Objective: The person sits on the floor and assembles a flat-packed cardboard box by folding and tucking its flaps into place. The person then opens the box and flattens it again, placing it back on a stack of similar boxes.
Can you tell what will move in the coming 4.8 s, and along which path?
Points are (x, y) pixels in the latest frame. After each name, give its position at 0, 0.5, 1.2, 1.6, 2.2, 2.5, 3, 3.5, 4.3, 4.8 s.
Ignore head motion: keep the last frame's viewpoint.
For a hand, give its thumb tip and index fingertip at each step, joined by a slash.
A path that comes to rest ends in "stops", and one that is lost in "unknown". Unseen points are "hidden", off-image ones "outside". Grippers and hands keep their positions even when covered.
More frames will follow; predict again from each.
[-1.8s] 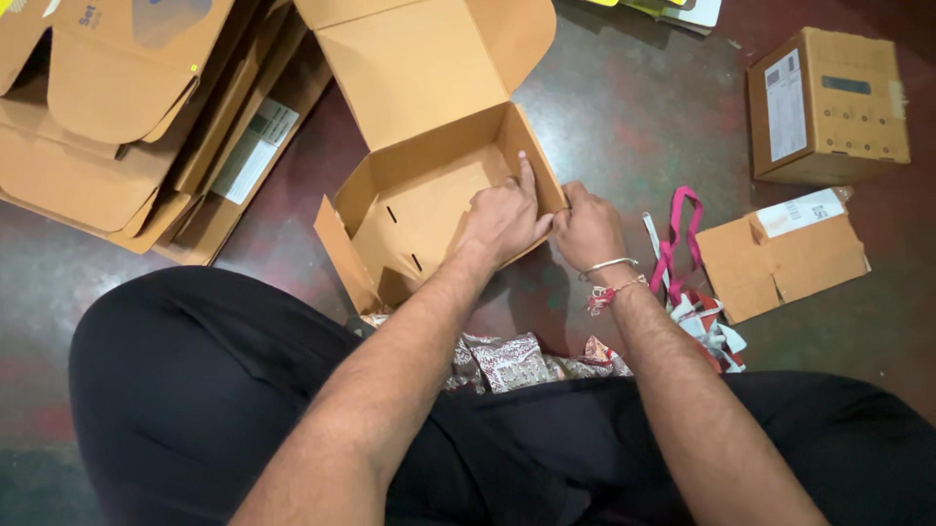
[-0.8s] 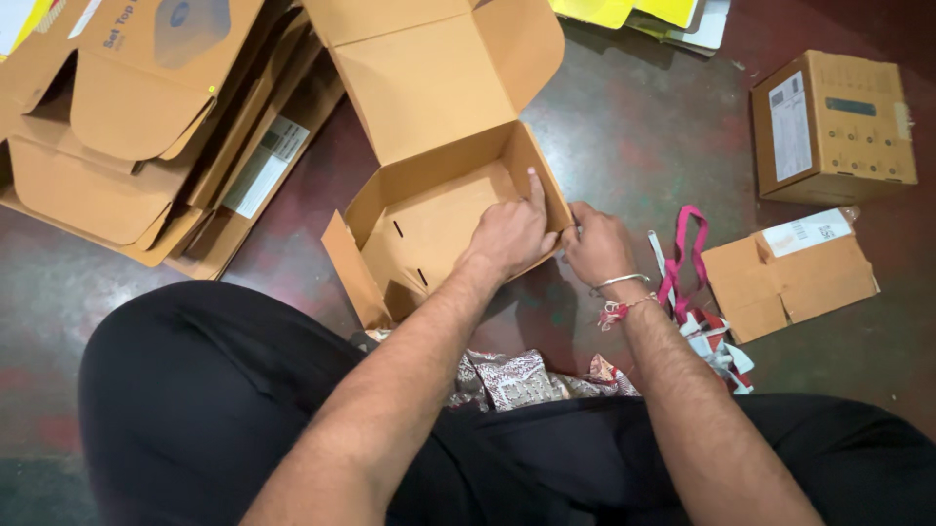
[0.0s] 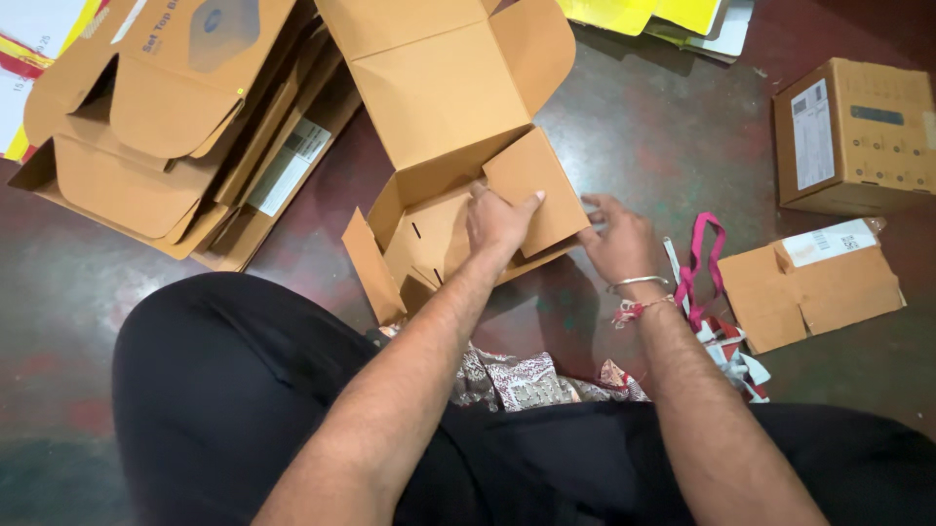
brown cardboard set-top box carton: (456, 178) (458, 166) (500, 159) (508, 153) (510, 174) (563, 181) (580, 175) (596, 158) (595, 158) (600, 166)
left hand: (542, 190)/(490, 175) (563, 176)/(564, 175) (560, 274)/(588, 248) (561, 266)/(568, 266) (532, 283)/(525, 284) (534, 297)/(527, 296) (475, 207)/(465, 192) (473, 177)/(479, 153) (452, 204)/(441, 159) (482, 266)/(460, 173)
right hand: (576, 218)/(584, 198) (610, 197)/(616, 196) (669, 203)/(653, 220) (676, 212)/(698, 193) (639, 272)/(668, 244) (658, 261)/(672, 240) (590, 279)/(608, 291) (633, 205)/(642, 211) (570, 246)/(588, 227) (556, 300)/(589, 222)

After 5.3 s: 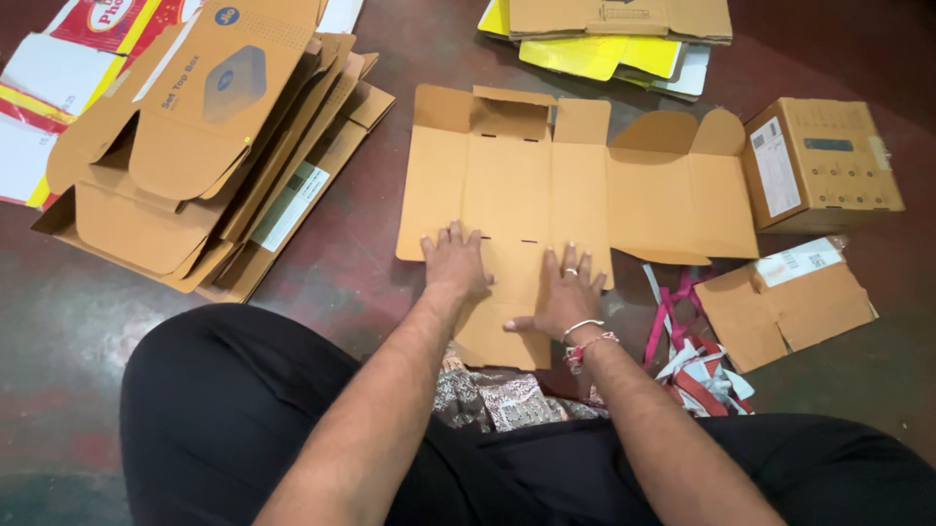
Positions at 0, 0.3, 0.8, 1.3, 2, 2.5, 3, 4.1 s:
brown cardboard set-top box carton: (563, 197) (562, 194) (563, 190) (544, 183) (519, 183) (503, 179) (488, 187) (470, 212)
left hand: (493, 285)/(473, 228) (493, 305)/(478, 228) (500, 312)/(483, 229) (505, 312)/(485, 234) (507, 305)/(484, 236) (532, 221)/(507, 181) (514, 217)/(509, 211) (536, 267)/(535, 253)
right hand: (508, 331)/(551, 246) (552, 248)/(572, 250) (652, 242)/(654, 244) (628, 223)/(634, 227) (616, 257)/(608, 214) (604, 255)/(594, 212) (604, 265)/(586, 211) (554, 254)/(548, 213)

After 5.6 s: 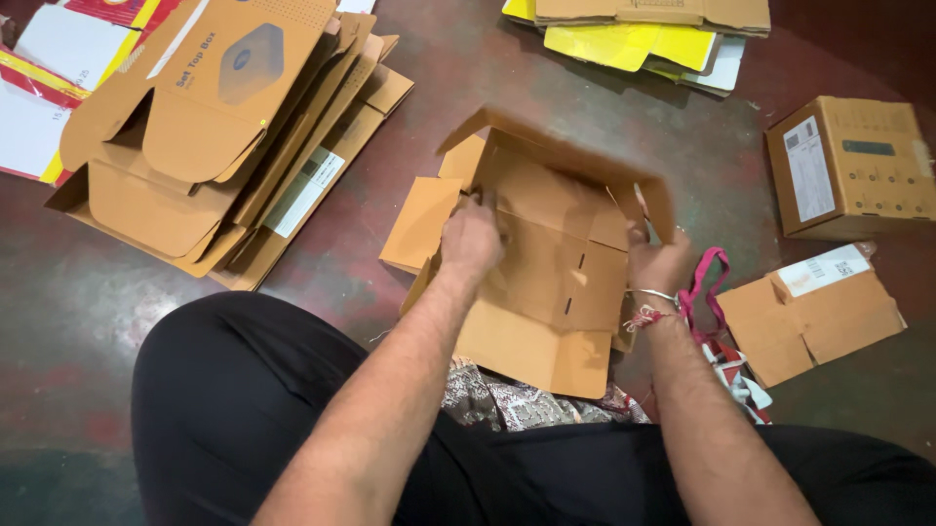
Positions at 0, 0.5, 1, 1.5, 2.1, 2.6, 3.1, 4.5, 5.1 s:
brown cardboard set-top box carton: (538, 251) (514, 249) (518, 232) (518, 230) (520, 236) (523, 237) (518, 240) (512, 246) (520, 242)
left hand: (500, 240)/(486, 199) (470, 211)/(442, 164) (474, 183)/(439, 141) (469, 146)/(466, 118) (427, 162)/(434, 159) (464, 128)/(445, 144) (455, 167)/(437, 146) (465, 194)/(442, 139) (453, 220)/(451, 206)
right hand: (627, 227)/(644, 208) (631, 242)/(619, 214) (588, 248)/(617, 227) (620, 226)/(625, 215) (661, 246)/(651, 228) (658, 240)/(645, 224) (616, 267)/(623, 213) (563, 274)/(581, 240) (590, 224)/(605, 213)

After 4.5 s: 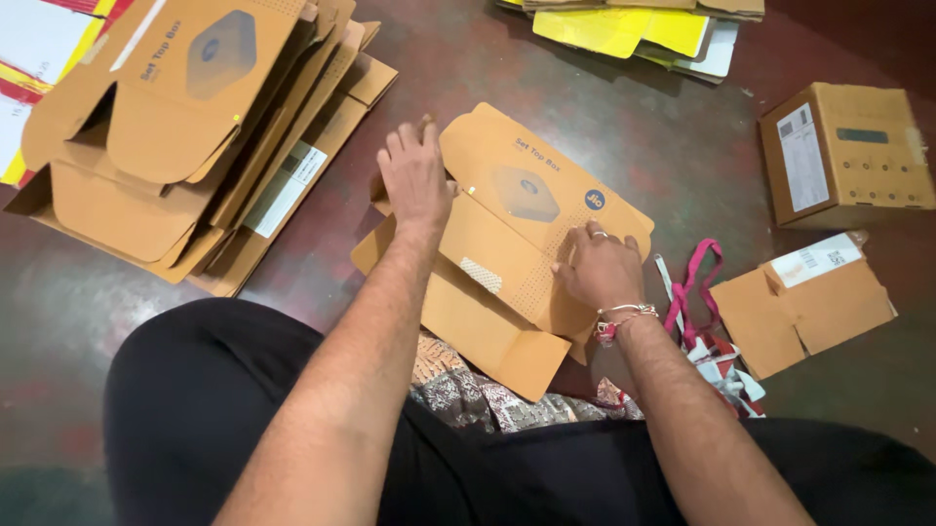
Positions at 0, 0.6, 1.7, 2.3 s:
brown cardboard set-top box carton: (505, 241) (513, 236) (530, 222) (544, 190)
left hand: (455, 188)/(429, 130) (443, 214)/(441, 199) (515, 298)/(513, 215) (517, 274)/(519, 255)
right hand: (557, 269)/(575, 233) (585, 217)/(600, 206) (564, 301)/(582, 240) (554, 282)/(577, 261)

